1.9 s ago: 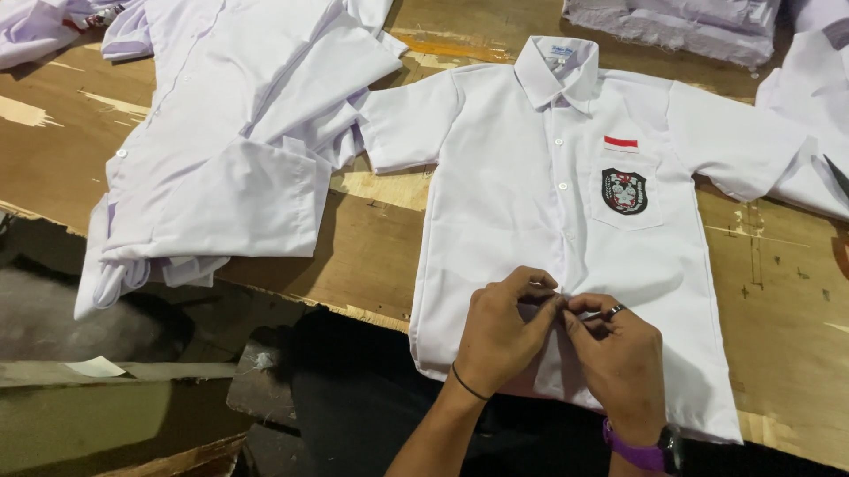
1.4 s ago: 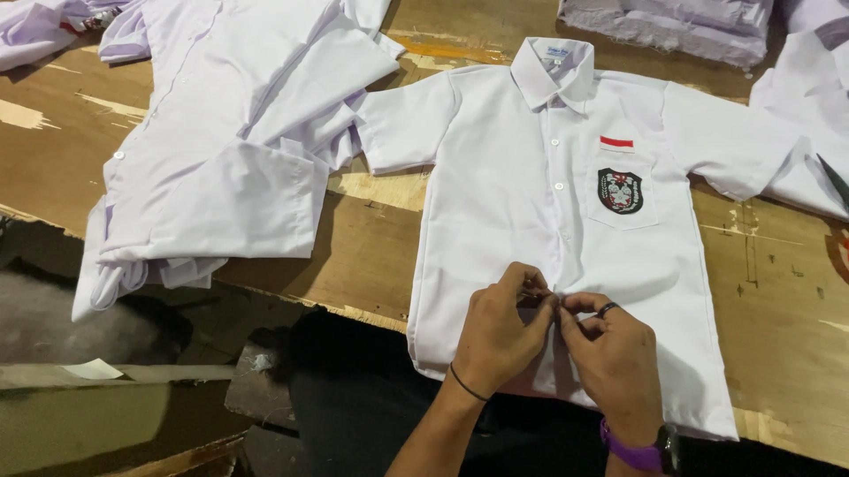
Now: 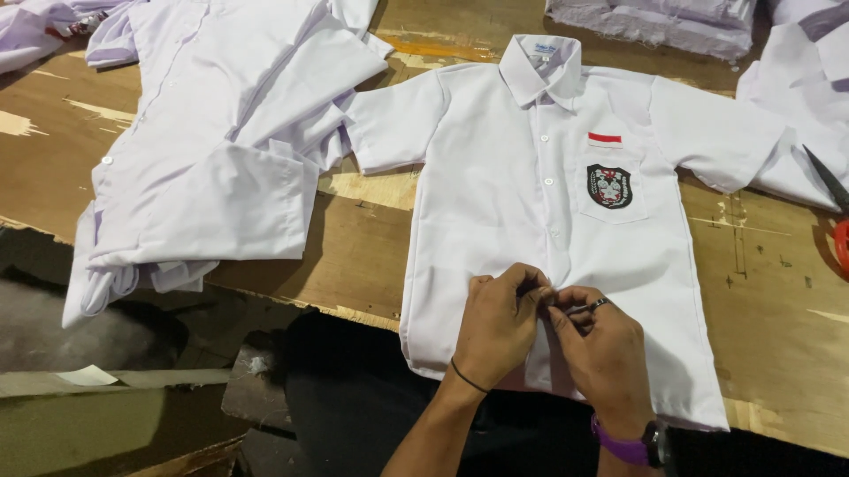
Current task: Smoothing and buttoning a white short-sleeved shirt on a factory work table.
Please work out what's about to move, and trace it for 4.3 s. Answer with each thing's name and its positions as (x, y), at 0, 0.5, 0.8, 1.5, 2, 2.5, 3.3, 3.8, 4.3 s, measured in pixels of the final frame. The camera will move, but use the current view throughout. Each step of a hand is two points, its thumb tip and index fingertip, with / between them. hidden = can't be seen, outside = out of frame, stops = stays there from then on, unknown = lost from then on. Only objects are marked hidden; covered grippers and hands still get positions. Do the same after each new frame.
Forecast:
left hand: (534, 291)/(547, 290) (541, 289)/(546, 292) (546, 292)/(545, 292) (545, 300)/(530, 283) (543, 302)/(537, 279) (567, 346)/(535, 282) (540, 377)/(521, 383) (542, 391)/(521, 406) (531, 392)/(537, 418)
right hand: (552, 312)/(554, 301) (556, 305)/(553, 301) (560, 304)/(556, 308) (557, 302)/(554, 312) (560, 300)/(555, 320) (572, 292)/(578, 297) (531, 116)/(550, 75) unknown

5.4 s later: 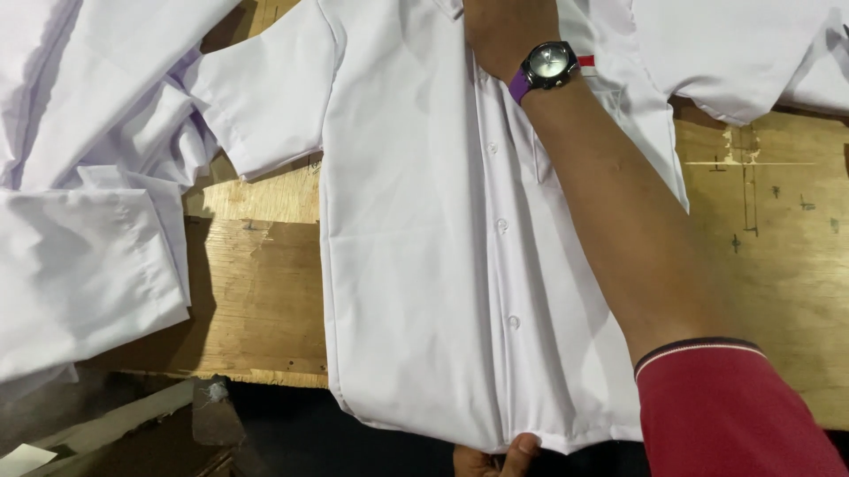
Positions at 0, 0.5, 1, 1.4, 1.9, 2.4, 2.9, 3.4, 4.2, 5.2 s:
white short-sleeved shirt with badge: (497, 183) (498, 181) (496, 173) (490, 173) (494, 181) (493, 176) (494, 176) (493, 174) (492, 180) (498, 202)
left hand: (530, 435)/(494, 406) (528, 432)/(527, 449) outside (333, 90)/(305, 47) (314, 85)/(285, 50) (296, 92)/(256, 53) (240, 86)/(201, 33) (263, 101)/(226, 57) (501, 23)/outside (546, 219)/(530, 144)
right hand: (460, 42)/(477, 33) outside (554, 60)/(572, 20) (594, 82)/(609, 43) (644, 60)/(661, 28) (750, 55)/(823, 18) (836, 26)/outside (812, 46)/(795, 32) (813, 53)/(786, 39) (450, 78)/(420, 51)

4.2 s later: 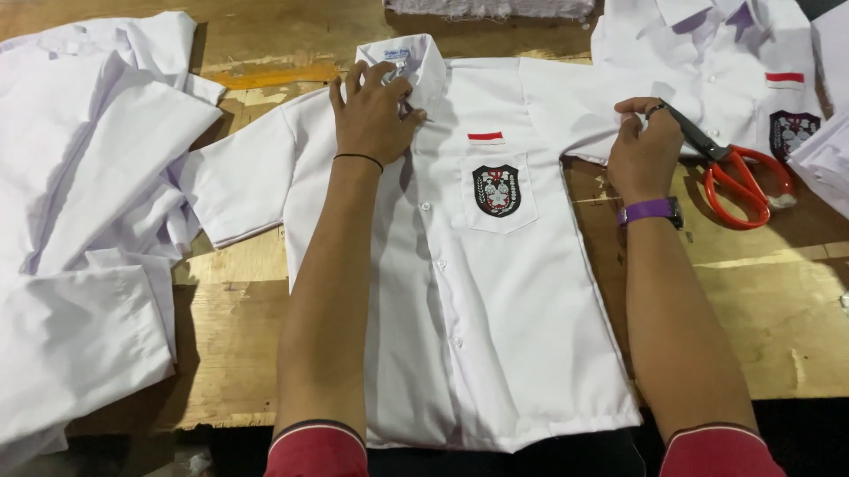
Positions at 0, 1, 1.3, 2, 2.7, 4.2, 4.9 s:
white short-sleeved shirt with badge: (438, 232) (440, 249) (438, 242) (432, 236) (434, 232) (434, 243) (431, 256)
left hand: (421, 116)/(408, 100) (465, 256)/(446, 201) (477, 291)/(466, 235) (499, 433)/(485, 385) (441, 295)/(429, 238) (305, 448)/(279, 433) (169, 224)/(177, 250)
right hand: (639, 120)/(619, 113) (384, 159)/(361, 141) (382, 156)/(359, 139) (384, 156)/(371, 130) (490, 287)/(498, 238) (611, 378)/(645, 339) (671, 173)/(651, 184)

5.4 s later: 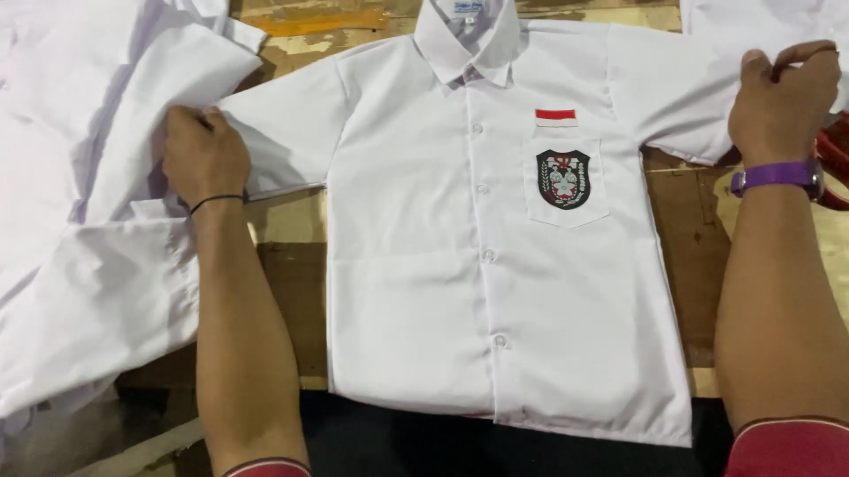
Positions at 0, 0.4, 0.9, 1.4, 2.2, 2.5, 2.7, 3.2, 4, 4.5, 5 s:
left hand: (205, 110)/(205, 127) (327, 103)/(298, 57) (486, 166)/(459, 105) (429, 80)/(411, 36) (465, 78)/(437, 22) (456, 52)/(451, 13) (456, 50)/(437, 3) (453, 51)/(435, 2) outside outside (401, 40)/outside
right hand: (760, 52)/(782, 58) (690, 54)/(718, 26) (500, 142)/(525, 103) (524, 67)/(533, 33) (504, 43)/outside (478, 54)/(492, 1) (474, 58)/(488, 6) (471, 55)/outside outside outside outside/(537, 2)

